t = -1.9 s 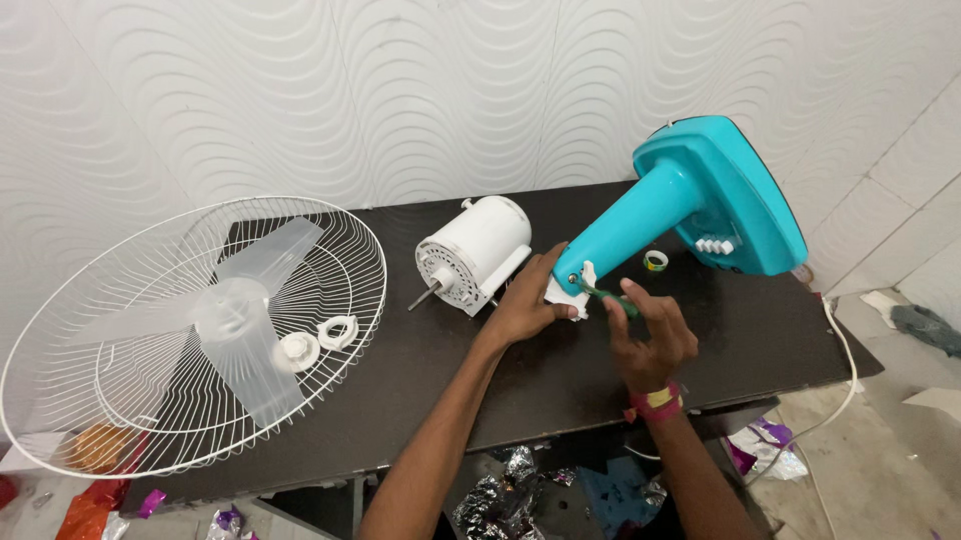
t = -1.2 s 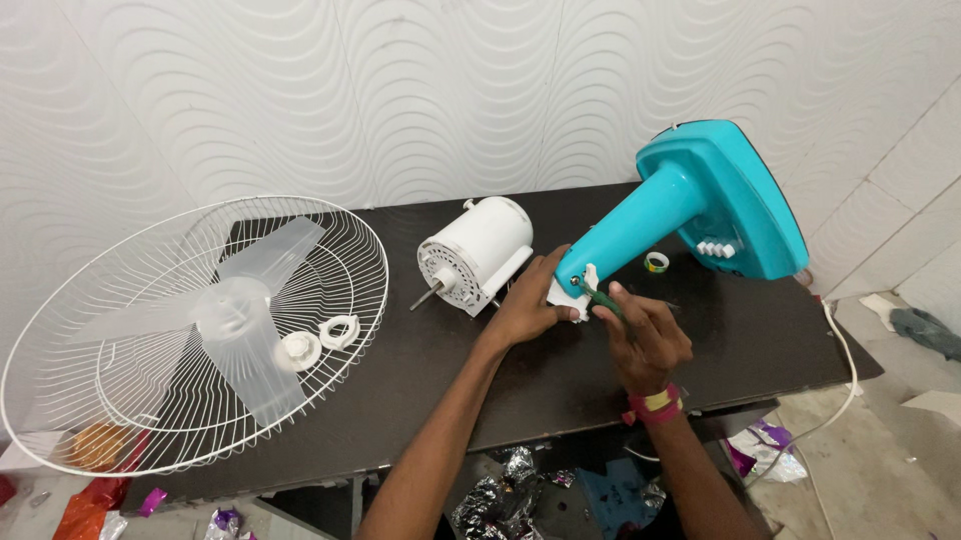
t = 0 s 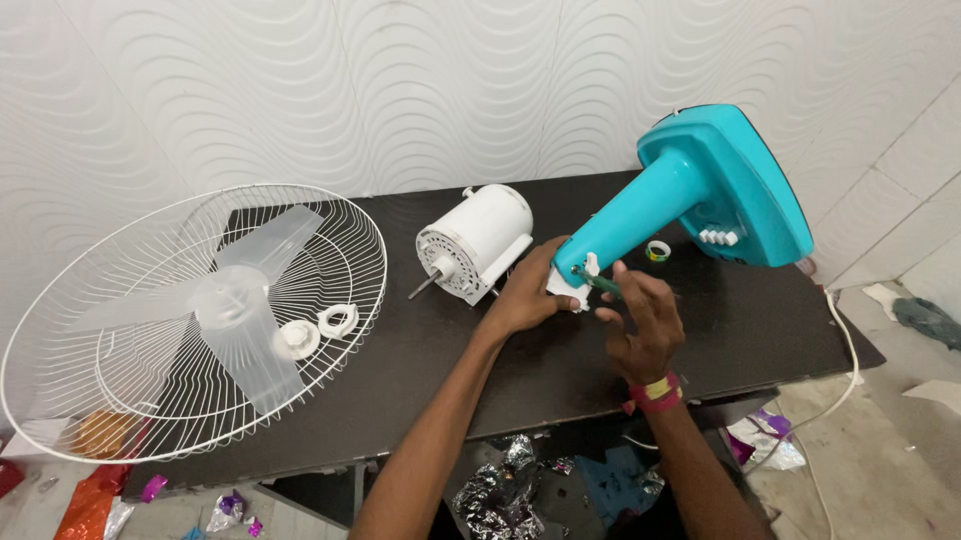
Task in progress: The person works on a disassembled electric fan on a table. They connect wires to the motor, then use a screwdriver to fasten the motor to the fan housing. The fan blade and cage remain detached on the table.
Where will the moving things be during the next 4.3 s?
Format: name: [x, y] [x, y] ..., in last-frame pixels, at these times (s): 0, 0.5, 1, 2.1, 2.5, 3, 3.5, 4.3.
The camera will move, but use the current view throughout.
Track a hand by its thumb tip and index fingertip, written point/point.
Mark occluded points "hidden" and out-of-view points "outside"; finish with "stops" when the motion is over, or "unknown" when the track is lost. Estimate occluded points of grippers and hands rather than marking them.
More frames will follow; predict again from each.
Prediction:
turquoise fan stand with base: [688, 183] [686, 183] [679, 182] [670, 180] [670, 176] [677, 177] [662, 176] [643, 180]
green screwdriver: [607, 285] [597, 285] [598, 282] [601, 275] [594, 270] [606, 268] [598, 272] [587, 229]
left hand: [582, 309]/[575, 240] [581, 308]/[573, 243] [582, 311]/[568, 253] [578, 308]/[569, 254] [582, 310]/[578, 229] [579, 313]/[585, 233] [541, 295]/[574, 234] [560, 301]/[560, 242]
right hand: [605, 299]/[615, 270] [597, 300]/[606, 274] [605, 290]/[614, 274] [605, 282]/[617, 258] [596, 275]/[605, 252] [613, 267]/[615, 244] [599, 275]/[606, 253] [584, 229]/[583, 203]

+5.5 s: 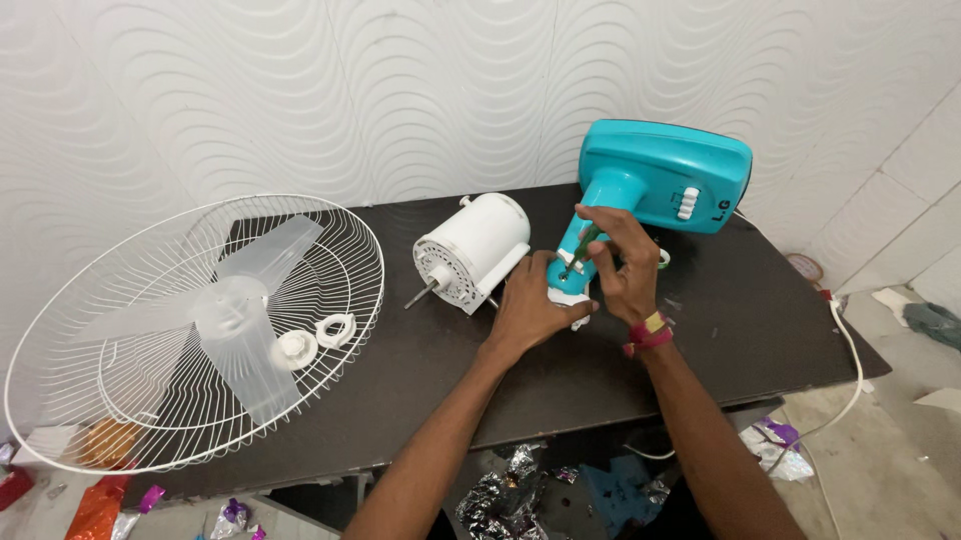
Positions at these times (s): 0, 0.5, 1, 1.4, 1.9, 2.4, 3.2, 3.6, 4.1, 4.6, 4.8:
turquoise fan stand with base: [638, 187] [644, 188] [638, 188] [637, 188] [640, 184] [643, 187] [654, 184] [655, 184] [668, 190] stops
green screwdriver: [586, 240] [590, 240] [585, 248] [580, 248] [579, 250] [576, 257] [580, 274] [579, 279] [602, 295] [583, 303] [587, 300]
left hand: [591, 310]/[554, 261] [580, 317]/[558, 257] [589, 319]/[557, 258] [592, 320]/[554, 257] [581, 327]/[548, 248] [576, 327]/[549, 248] [577, 324]/[554, 244] [570, 322]/[556, 242] stops
right hand: [585, 236]/[582, 207] [572, 248]/[588, 217] [570, 247]/[581, 218] [577, 243]/[583, 218] [581, 246]/[581, 224] [581, 252]/[590, 234] [613, 277]/[594, 259] [616, 278]/[601, 258] [604, 297]/[626, 312] [592, 302]/[596, 315] [592, 306]/[602, 327]

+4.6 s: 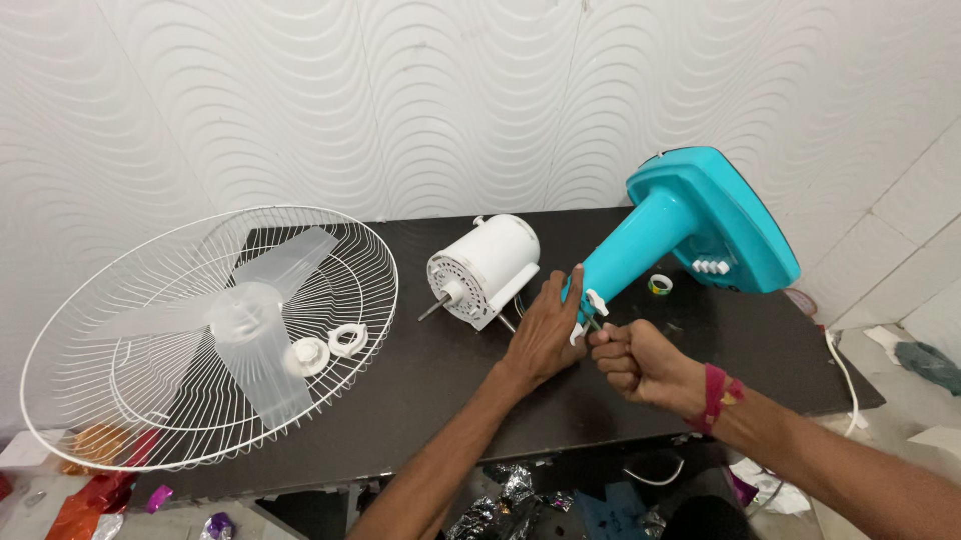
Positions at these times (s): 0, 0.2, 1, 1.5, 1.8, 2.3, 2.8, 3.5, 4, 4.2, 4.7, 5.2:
green screwdriver: [596, 326] [600, 323] [603, 320] [604, 320] [607, 328] [600, 324] [593, 329] [589, 324] [625, 223] [639, 215] [645, 249] [648, 262]
left hand: [581, 340]/[579, 265] [577, 339]/[581, 266] [577, 338]/[588, 268] [575, 338]/[585, 267] [573, 332]/[588, 270] [569, 335]/[586, 268] [568, 337]/[583, 268] [582, 323]/[583, 263] [568, 324]/[583, 259] [563, 319]/[579, 256] stops
right hand: [604, 326]/[609, 338] [605, 329]/[614, 350] [628, 340]/[628, 336] [605, 338]/[621, 334] [610, 328]/[616, 347] [610, 325]/[608, 339] [603, 327]/[606, 338] [600, 322]/[595, 334] [633, 235]/[619, 260] [638, 225]/[633, 238] [638, 256]/[645, 249] [634, 258]/[651, 257]

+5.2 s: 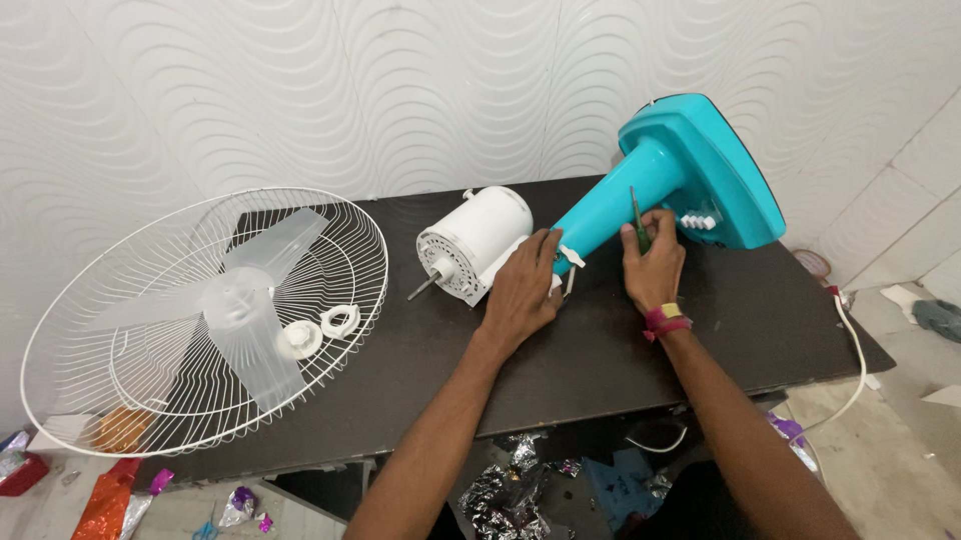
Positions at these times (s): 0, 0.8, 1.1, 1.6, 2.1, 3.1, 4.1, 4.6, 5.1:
turquoise fan stand with base: [670, 175] [678, 197] [676, 195] [675, 195] [675, 195] [672, 194] [655, 182] stops
green screwdriver: [640, 226] [660, 230] [659, 229] [672, 229] [629, 227] [607, 224] [606, 228] [639, 261] hidden
left hand: [553, 289]/[555, 229] [563, 293]/[552, 222] [561, 297]/[559, 222] [561, 295]/[555, 225] [561, 291]/[541, 230] [570, 292]/[546, 252] [577, 287]/[543, 244] [574, 290]/[545, 248] [573, 288]/[547, 236]
right hand: [625, 223]/[643, 221] [619, 229]/[632, 227] [618, 229]/[633, 225] [654, 214]/[661, 224] [624, 229]/[638, 221] [609, 236]/[610, 212] [611, 239]/[612, 226] [648, 267]/[654, 259] [600, 258]/[603, 243]

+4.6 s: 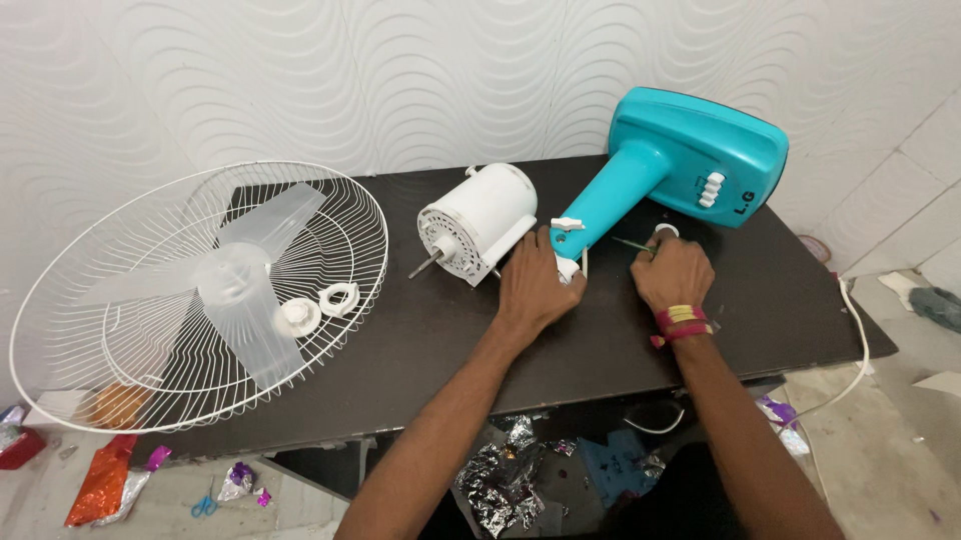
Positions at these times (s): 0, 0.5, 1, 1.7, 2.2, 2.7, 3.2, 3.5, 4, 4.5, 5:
white wing knob: [568, 224] [568, 224] [576, 233] stops
left hand: [575, 275]/[547, 232] [575, 273]/[549, 220] [583, 288]/[573, 211] [583, 285]/[551, 208] [581, 283]/[557, 226] [584, 292]/[566, 226] [585, 287]/[561, 244] [585, 293]/[580, 224] [587, 291]/[561, 246] [584, 295]/[579, 227] [584, 293]/[567, 243]
right hand: [651, 253]/[657, 244] [603, 242]/[606, 228] [590, 248]/[592, 229] [587, 250]/[602, 242] [596, 248]/[595, 235] [577, 249]/[594, 228] [592, 249]/[593, 244] [584, 249]/[597, 221] [588, 252]/[600, 258] [582, 253]/[596, 218] [598, 243]/[595, 215]

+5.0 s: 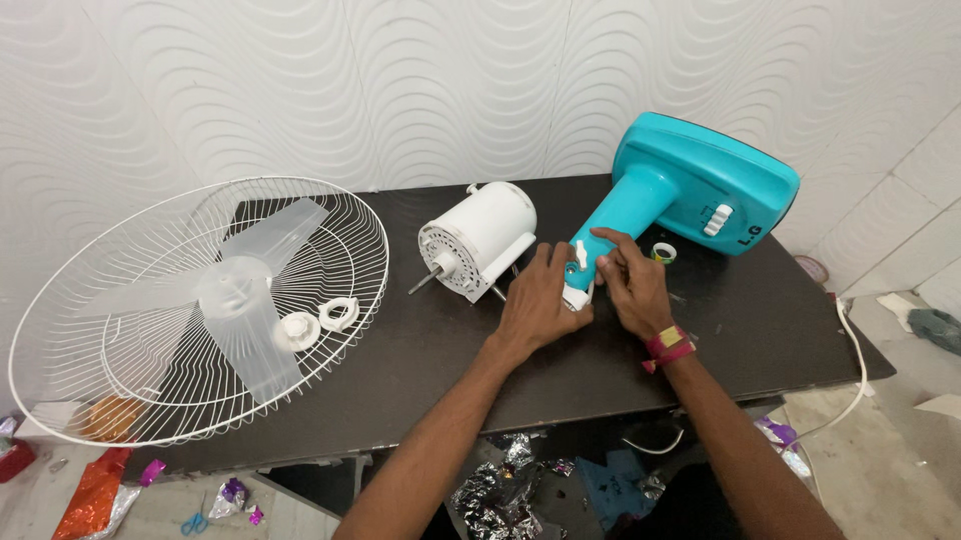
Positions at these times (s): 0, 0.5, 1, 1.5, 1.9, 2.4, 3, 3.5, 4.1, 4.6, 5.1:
left hand: [585, 307]/[568, 258] [588, 305]/[561, 243] [587, 308]/[574, 245] [586, 304]/[558, 243] [586, 309]/[568, 244] [587, 308]/[563, 239] [587, 311]/[565, 234] [588, 309]/[560, 238] [592, 311]/[566, 239] [590, 310]/[566, 256] [589, 312]/[573, 245]
right hand: [599, 258]/[597, 231] [588, 265]/[598, 263] [583, 277]/[583, 270] [586, 270]/[594, 263] [581, 274]/[591, 233] [592, 264]/[598, 244] [582, 271]/[593, 241] [592, 265]/[600, 244] [585, 268]/[596, 238] [593, 265]/[598, 249] [579, 273]/[586, 238]

